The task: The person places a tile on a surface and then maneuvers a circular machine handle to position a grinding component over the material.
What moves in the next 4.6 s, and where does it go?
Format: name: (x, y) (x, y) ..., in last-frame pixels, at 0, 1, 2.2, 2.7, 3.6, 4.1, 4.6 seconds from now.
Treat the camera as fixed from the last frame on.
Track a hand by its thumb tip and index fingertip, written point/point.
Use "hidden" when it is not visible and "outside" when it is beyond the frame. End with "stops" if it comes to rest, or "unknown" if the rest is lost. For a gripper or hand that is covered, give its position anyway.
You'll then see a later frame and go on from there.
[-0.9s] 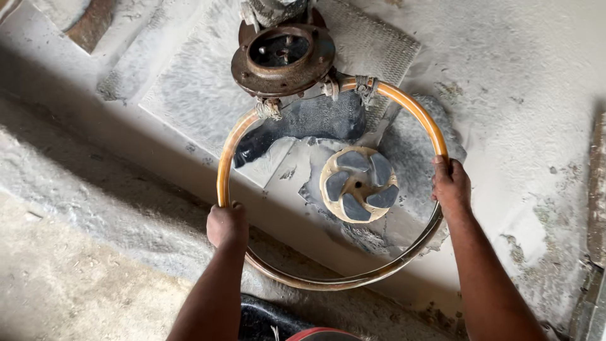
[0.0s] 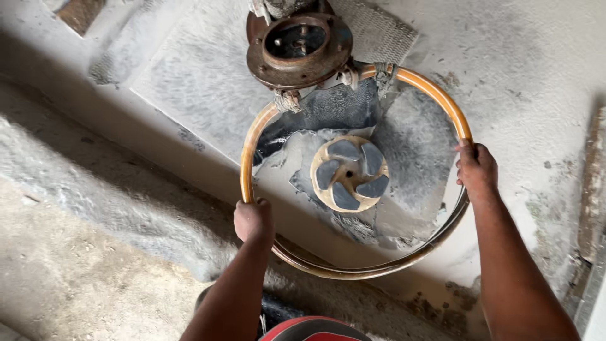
grinding machine with orange ring handle: (305, 80) (311, 100) (252, 121) (244, 130) (232, 134) (246, 131) (258, 128)
left hand: (257, 198)/(250, 205) (261, 219)/(257, 223) (145, 215)/(137, 221) (133, 215)/(126, 222) (151, 228)/(144, 235) (169, 229)/(164, 231) (186, 230)/(184, 230)
right hand: (463, 142)/(457, 150) (470, 162)/(463, 175) (350, 216)/(367, 195) (338, 227)/(355, 208) (348, 209)/(361, 192) (365, 197)/(378, 178) (381, 196)/(392, 176)

